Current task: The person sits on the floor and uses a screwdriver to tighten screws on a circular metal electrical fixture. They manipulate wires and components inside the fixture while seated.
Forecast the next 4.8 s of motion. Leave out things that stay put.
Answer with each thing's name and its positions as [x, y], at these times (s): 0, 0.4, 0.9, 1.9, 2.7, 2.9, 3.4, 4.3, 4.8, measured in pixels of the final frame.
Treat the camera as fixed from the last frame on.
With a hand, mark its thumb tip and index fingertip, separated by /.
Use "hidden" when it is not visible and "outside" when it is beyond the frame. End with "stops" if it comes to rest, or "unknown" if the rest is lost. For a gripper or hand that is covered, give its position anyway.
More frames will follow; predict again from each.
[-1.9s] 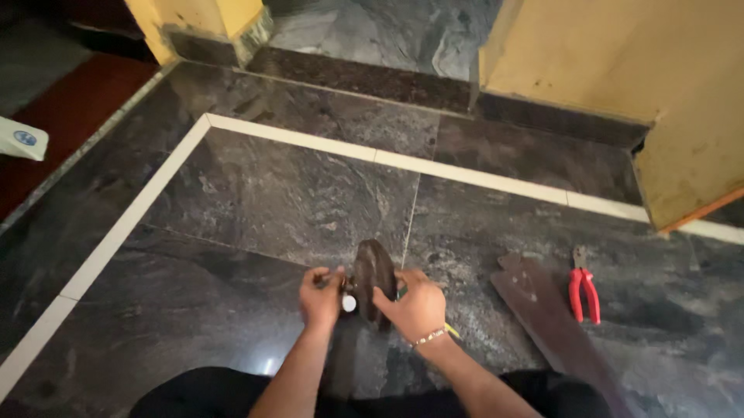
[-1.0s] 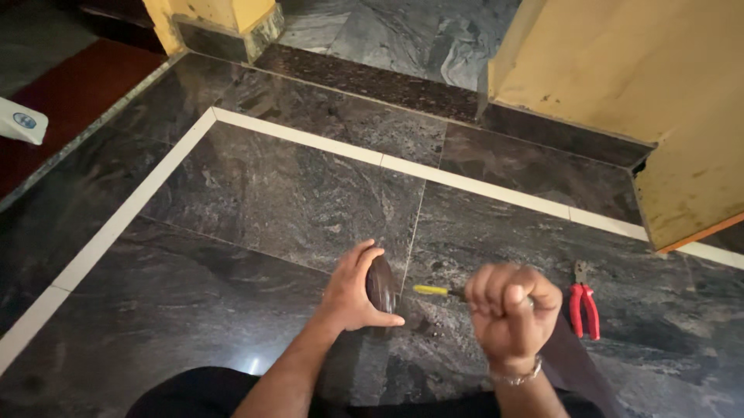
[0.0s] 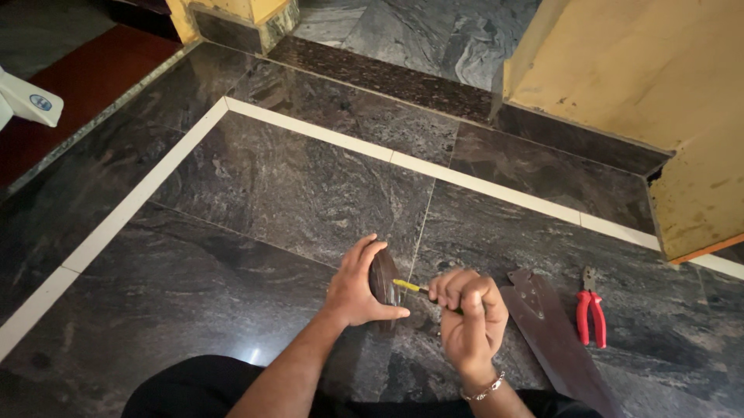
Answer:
green-handled screwdriver with yellow shaft: [439, 297] [434, 300] [414, 277] [414, 262] [417, 260] [418, 259] [409, 260] [458, 276] [428, 325]
left hand: [403, 314]/[382, 242] [402, 316]/[385, 245] [402, 313]/[383, 242] [399, 317]/[360, 232] [399, 309]/[362, 233] [395, 303]/[356, 232] [403, 313]/[368, 235] [398, 294]/[363, 231] [392, 290]/[363, 229]
right hand: [473, 294]/[463, 305] [465, 293]/[457, 303] [424, 252]/[416, 275] [433, 224]/[423, 251] [403, 229]/[400, 258] [464, 224]/[447, 247] [420, 218]/[418, 247] [485, 252]/[474, 270] [397, 295]/[394, 274]

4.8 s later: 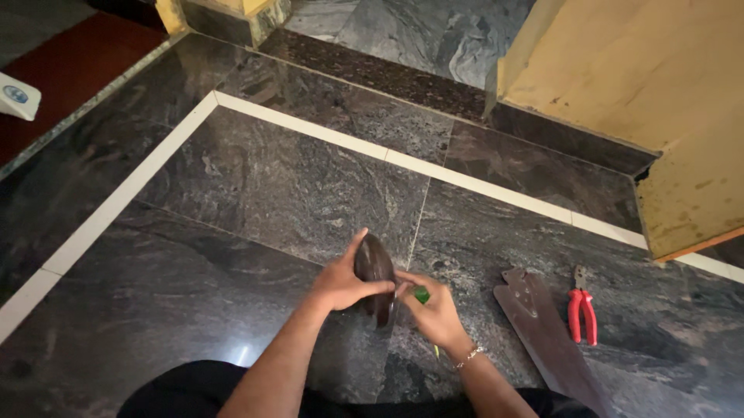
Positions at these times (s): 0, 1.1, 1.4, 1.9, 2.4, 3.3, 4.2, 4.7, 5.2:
round brown ceiling fan motor: [375, 276] [381, 285] [381, 289] [383, 290] [381, 291] [382, 292] [381, 291] [383, 291] [387, 296]
green-handled screwdriver with yellow shaft: [429, 322] [432, 344] [434, 351] [436, 350] [434, 350] [434, 319] [430, 326] [445, 330] [447, 333]
left hand: [393, 287]/[363, 226] [346, 239]/[355, 256] [329, 236]/[330, 263] [334, 239]/[339, 270] [348, 244]/[347, 269] [366, 266]/[346, 264] [376, 292]/[354, 266] [365, 261]/[346, 269] [361, 265]/[357, 277]
right hand: [398, 292]/[395, 270] [402, 314]/[411, 311] [408, 317]/[408, 313] [411, 316]/[412, 314] [410, 317]/[406, 311] [401, 309]/[406, 287] [402, 303]/[403, 285] [414, 294]/[413, 287] [424, 290]/[419, 287]

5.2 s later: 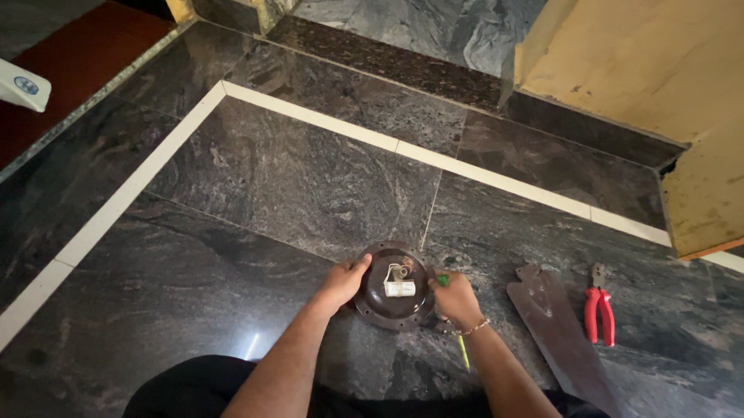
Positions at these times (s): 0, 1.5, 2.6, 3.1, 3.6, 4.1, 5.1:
round brown ceiling fan motor: [394, 286] [383, 285] [380, 270] [382, 286] [381, 291] [381, 293] [391, 295]
green-handled screwdriver with yellow shaft: [455, 323] [444, 322] [437, 309] [420, 333] [466, 296] [431, 271] [413, 263]
left hand: [368, 255]/[364, 267] [372, 273]/[356, 245] [384, 260]/[359, 238] [392, 272]/[368, 241] [398, 300]/[370, 240] [398, 310]/[377, 248] [418, 272]/[407, 280]
right hand: [431, 280]/[426, 276] [417, 290]/[416, 294] [413, 271]/[417, 269] [388, 317]/[411, 302] [452, 268]/[454, 288] [496, 236]/[464, 262] [436, 215]/[418, 250]

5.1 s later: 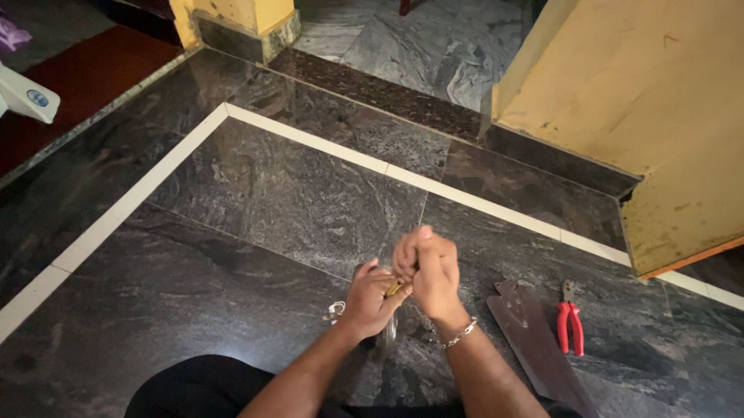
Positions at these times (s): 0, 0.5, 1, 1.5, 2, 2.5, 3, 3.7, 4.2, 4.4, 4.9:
green-handled screwdriver with yellow shaft: [407, 276] [397, 273] [389, 271] [407, 261] [421, 264] [419, 272] [403, 261] [406, 268] [402, 277] [396, 274] [396, 272]
left hand: [407, 289]/[396, 297] [403, 281]/[389, 298] [399, 276]/[387, 291] [407, 327]/[386, 261] [397, 323]/[371, 257] [398, 329]/[374, 260] [400, 338]/[377, 266] [403, 307]/[395, 282] [396, 284]/[396, 286] [395, 283]/[397, 277] [398, 281]/[397, 280]
right hand: [428, 232]/[411, 264] [387, 225]/[390, 203] [340, 224]/[355, 217] [398, 216]/[406, 244] [479, 213]/[454, 242] [452, 228]/[434, 258] [425, 214]/[410, 243] [424, 226]/[411, 254] [419, 234]/[409, 263] [393, 232]/[389, 257] [369, 214]/[381, 182]

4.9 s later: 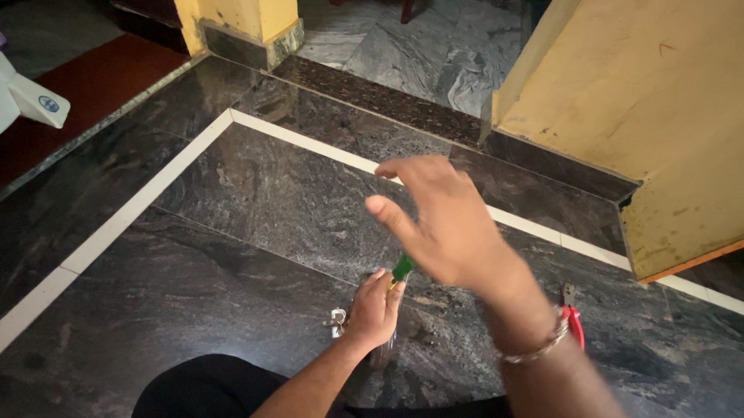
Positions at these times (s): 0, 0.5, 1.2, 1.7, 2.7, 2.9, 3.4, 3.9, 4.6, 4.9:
green-handled screwdriver with yellow shaft: [400, 274] [390, 289] [387, 282] [420, 276] [423, 312] [422, 312] [419, 312] [418, 310] [415, 323] [410, 322]
left hand: [402, 283]/[400, 282] [397, 284]/[398, 276] [399, 286]/[393, 284] [409, 346]/[396, 277] [400, 362]/[386, 278] [398, 358]/[384, 277] [396, 364]/[384, 279] [399, 364]/[389, 282] [372, 369]/[357, 289] [361, 352]/[364, 268]
right hand: [373, 214]/[385, 184] [340, 238]/[360, 223] [352, 226]/[367, 236] [424, 231]/[425, 266] [399, 295]/[406, 296] [397, 303]/[398, 297] [396, 316]/[399, 298] [399, 315]/[400, 303] [387, 333]/[398, 290] [378, 336]/[402, 281]

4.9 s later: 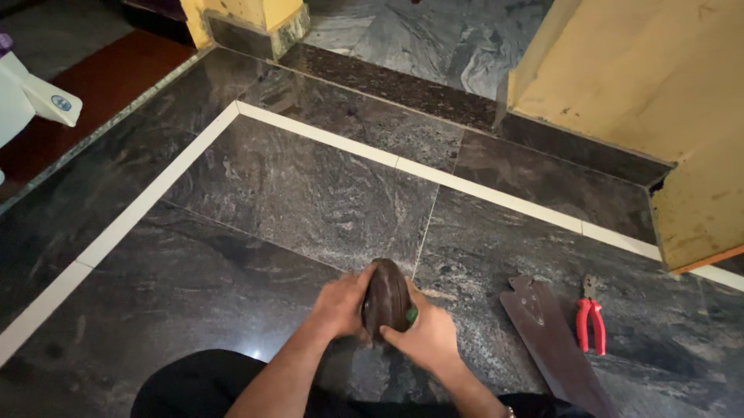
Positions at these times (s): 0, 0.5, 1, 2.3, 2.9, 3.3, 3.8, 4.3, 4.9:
round brown ceiling fan motor: [386, 303] [388, 307] [388, 312] [390, 313] [395, 315] stops
green-handled screwdriver with yellow shaft: [416, 318] [429, 313] [433, 313] [422, 335] [451, 293] [441, 285] [426, 281] [405, 281] [443, 269]
left hand: [368, 347]/[370, 262] [370, 342]/[372, 265] [383, 327]/[379, 271] [402, 345]/[388, 266] [408, 346]/[395, 267] [409, 348]/[395, 267] [415, 342]/[402, 267] [415, 342]/[397, 266] [413, 342]/[395, 263]
right hand: [383, 332]/[408, 276] [409, 293]/[411, 284] [407, 299]/[412, 285] [393, 357]/[416, 320] [498, 262]/[475, 280] [481, 249]/[462, 268] [454, 244]/[439, 263] [405, 248]/[400, 274] [486, 222]/[468, 244]

